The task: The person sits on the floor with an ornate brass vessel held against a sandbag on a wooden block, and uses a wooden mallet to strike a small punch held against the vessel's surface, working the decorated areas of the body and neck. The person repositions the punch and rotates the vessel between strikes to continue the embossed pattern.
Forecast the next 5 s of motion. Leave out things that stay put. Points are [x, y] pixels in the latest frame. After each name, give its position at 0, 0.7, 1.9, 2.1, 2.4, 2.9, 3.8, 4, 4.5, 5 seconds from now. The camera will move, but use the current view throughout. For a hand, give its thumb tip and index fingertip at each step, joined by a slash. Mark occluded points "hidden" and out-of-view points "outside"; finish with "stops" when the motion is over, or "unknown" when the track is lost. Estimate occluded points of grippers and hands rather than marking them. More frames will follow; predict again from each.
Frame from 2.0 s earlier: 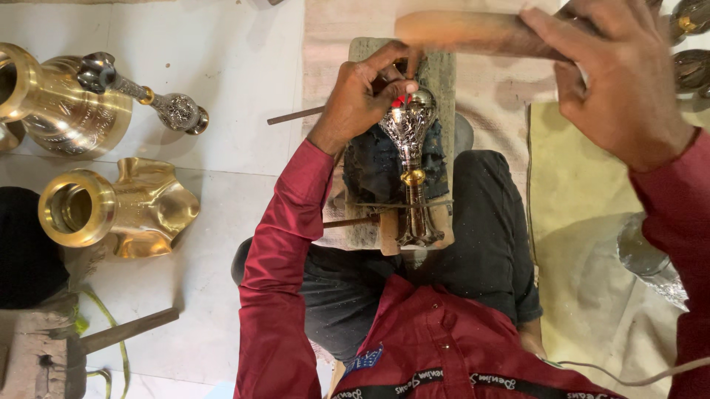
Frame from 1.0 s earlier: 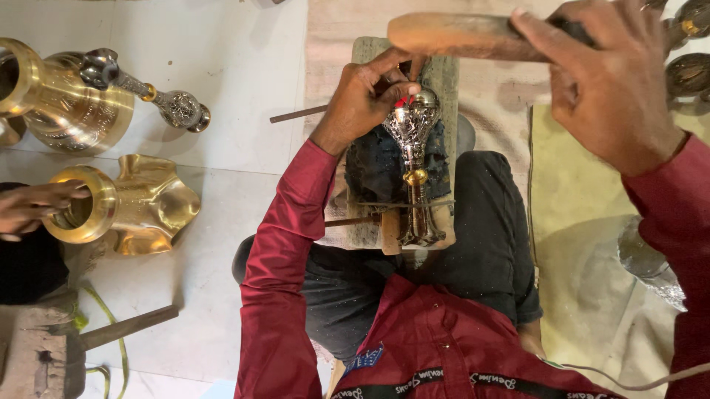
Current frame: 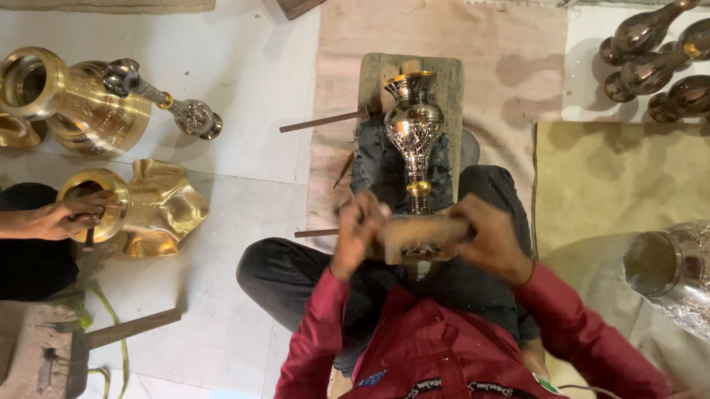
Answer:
wooden mallet: [424, 233] [426, 226] [497, 134] [484, 143] [490, 150] [539, 96] [591, 72] [567, 79] [590, 63] [583, 63]
small metal punch: [357, 211] hidden [450, 87] [458, 89] [464, 91] [464, 91] stops
left hand: [382, 214]/[372, 216] [403, 260]/[406, 257] [448, 109]/[458, 66] [446, 111]/[457, 74] [456, 112]/[475, 72] [454, 105]/[477, 71] [457, 107]/[478, 70] [456, 106]/[474, 76] stops
right hand: [441, 236]/[454, 215] [436, 249]/[441, 230] [502, 187]/[517, 141] [499, 191]/[512, 147] [508, 188]/[515, 144] [553, 145]/[570, 90] [569, 142]/[593, 85] [560, 142]/[580, 87] [574, 137]/[591, 82] [573, 134]/[591, 78]

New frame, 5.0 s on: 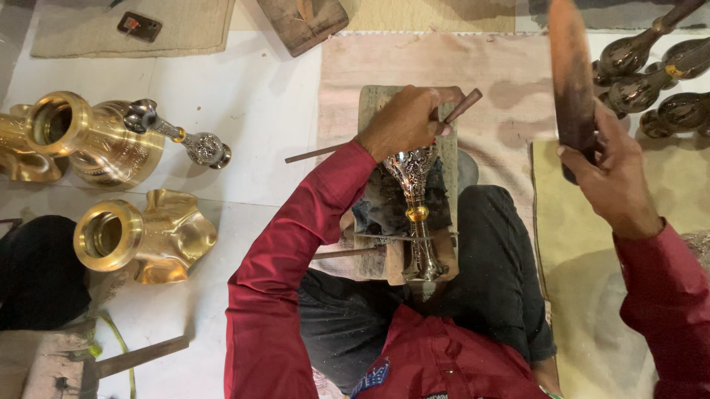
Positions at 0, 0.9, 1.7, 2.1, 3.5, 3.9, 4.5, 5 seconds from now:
wooden mallet: [571, 86] [562, 92] [534, 115] [529, 114] [535, 112] [526, 111] [531, 112] [523, 108]
small metal punch: [457, 111] [455, 113] [452, 115] [449, 119] [448, 116] [443, 117] stops
left hand: [449, 129]/[464, 103] [449, 129]/[465, 104] [448, 133]/[463, 103] [447, 134]/[461, 102] [442, 135]/[459, 101] [438, 134]/[451, 105] [438, 136]/[448, 104] [429, 139]/[444, 105]
right hand: [568, 153]/[580, 100] [563, 160]/[569, 110] [565, 157]/[572, 103] [571, 155]/[577, 107] [572, 157]/[574, 104] [577, 151]/[570, 98] [568, 156]/[564, 103] [571, 148]/[568, 95]

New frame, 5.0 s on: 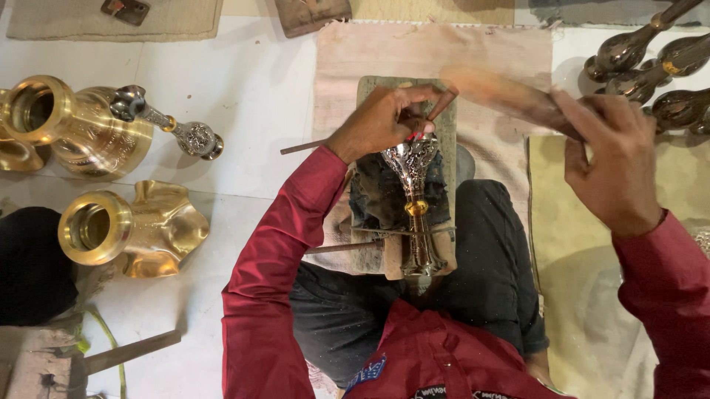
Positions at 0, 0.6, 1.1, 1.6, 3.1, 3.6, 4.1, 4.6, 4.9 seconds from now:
wooden mallet: [521, 102] [544, 82] [511, 98] [521, 88] [505, 91] [508, 78] [508, 67] [513, 66] [490, 91]
small metal punch: [436, 110] [433, 110] [431, 112] [428, 110] [419, 115] [417, 115] stops
left hand: [426, 132]/[441, 97] [429, 127]/[443, 92] [429, 130]/[443, 97] [422, 127]/[438, 93] [416, 130]/[431, 105] [415, 129]/[430, 104] [413, 130]/[424, 107] stops
right hand: [569, 143]/[568, 89] [568, 145]/[561, 92] [567, 137]/[562, 85] [560, 135]/[565, 76] [567, 121]/[555, 75] [562, 118]/[554, 65] [550, 122]/[543, 68] [558, 118]/[527, 74] [560, 116]/[532, 72]

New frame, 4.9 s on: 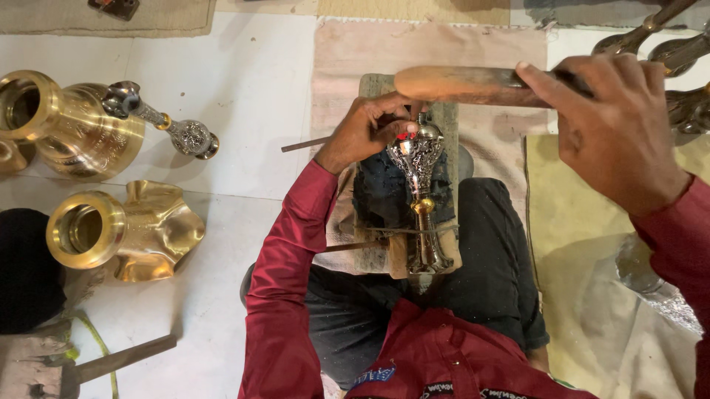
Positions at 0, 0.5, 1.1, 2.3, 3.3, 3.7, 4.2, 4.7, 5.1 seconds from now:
wooden mallet: [490, 86] [488, 82] [483, 71] [466, 85] [466, 87] [477, 55] [459, 82] [465, 91] [469, 69]
small metal punch: [412, 115] [408, 115] [407, 113] [403, 118] stops
left hand: [410, 129]/[422, 105] [408, 128]/[418, 105] [409, 127]/[416, 108] [405, 129]/[411, 119] [401, 132]/[406, 122] [399, 132]/[406, 118] [401, 132]/[403, 128] [397, 135]/[402, 128] [400, 136]/[395, 136]
right hand: [561, 111]/[533, 66] [568, 106]/[534, 60] [544, 105]/[528, 50] [547, 107]/[509, 68] [541, 111]/[508, 68] [542, 99]/[519, 51] [546, 111]/[502, 79] [559, 116]/[517, 83] [548, 113]/[504, 78]

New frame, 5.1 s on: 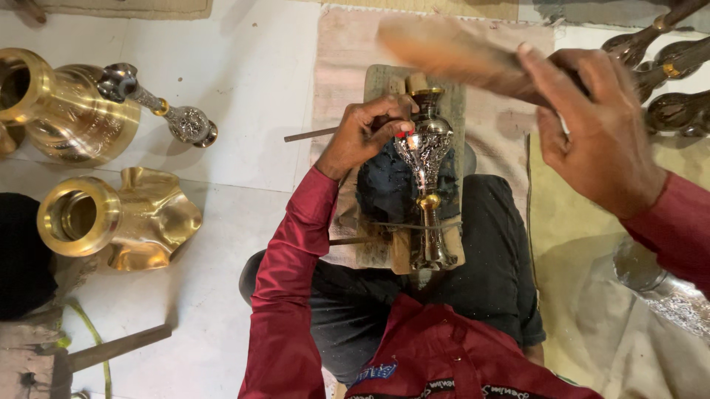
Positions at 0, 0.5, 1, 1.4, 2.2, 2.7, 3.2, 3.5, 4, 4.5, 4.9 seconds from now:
wooden mallet: [477, 61] [462, 173] [411, 268] [420, 257] [470, 213] [493, 157] [485, 147] [503, 133] [558, 91] [577, 74] [571, 79]
small metal punch: [404, 114] [361, 176] hidden hidden hidden [417, 104] [449, 100] [453, 96] stops
left hand: [403, 128]/[398, 128] [365, 165]/[352, 170] [408, 264]/[405, 248] [409, 268]/[412, 257] [377, 212]/[370, 208] [429, 111]/[420, 101] [446, 117]/[459, 73] [447, 115]/[462, 70] [450, 107]/[470, 70] [447, 107]/[465, 70] [442, 111]/[460, 77]
right hand: [556, 108]/[513, 71] [496, 205]/[495, 175] [446, 269]/[444, 249] [445, 259]/[446, 242] [466, 247]/[469, 228] [499, 203]/[512, 160] [511, 190]/[512, 142] [537, 172]/[536, 126] [563, 145]/[572, 85] [570, 144]/[580, 88] [568, 144]/[586, 83]

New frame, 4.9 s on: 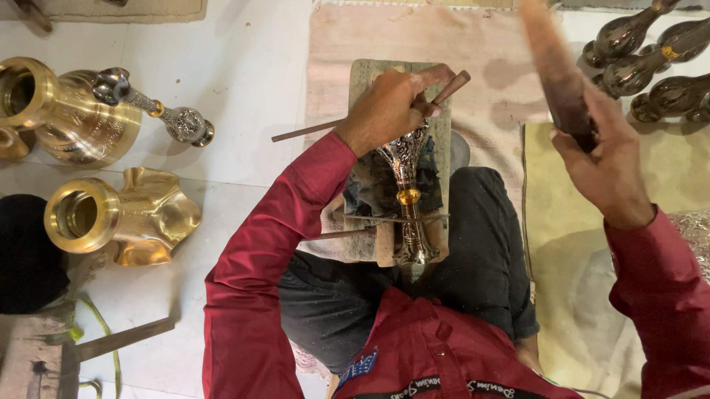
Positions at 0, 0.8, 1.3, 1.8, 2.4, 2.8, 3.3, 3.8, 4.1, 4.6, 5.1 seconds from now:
wooden mallet: [558, 75] [523, 92] [527, 92] [573, 72] [522, 95] [515, 93] [515, 89] [555, 69] [521, 73] [506, 85] [520, 75]
small metal punch: [446, 92] [444, 92] [444, 95] [442, 97] [440, 98] [436, 97] [435, 97] [431, 99] [429, 99] stops
left hand: [434, 108]/[451, 76] [435, 108]/[452, 74] [435, 109]/[455, 72] [442, 113]/[454, 73] [435, 112]/[450, 81] [433, 114]/[448, 76] [430, 112]/[445, 74] [428, 110]/[445, 84] [426, 113]/[439, 81] stops
right hand: [557, 139]/[572, 80] [566, 139]/[567, 89] [569, 133]/[571, 81] [564, 135]/[589, 66] [569, 135]/[571, 83] [562, 134]/[564, 76] [567, 128]/[562, 80] [557, 125]/[572, 64] [560, 128]/[550, 76] [561, 123]/[557, 74] [556, 118]/[557, 63]

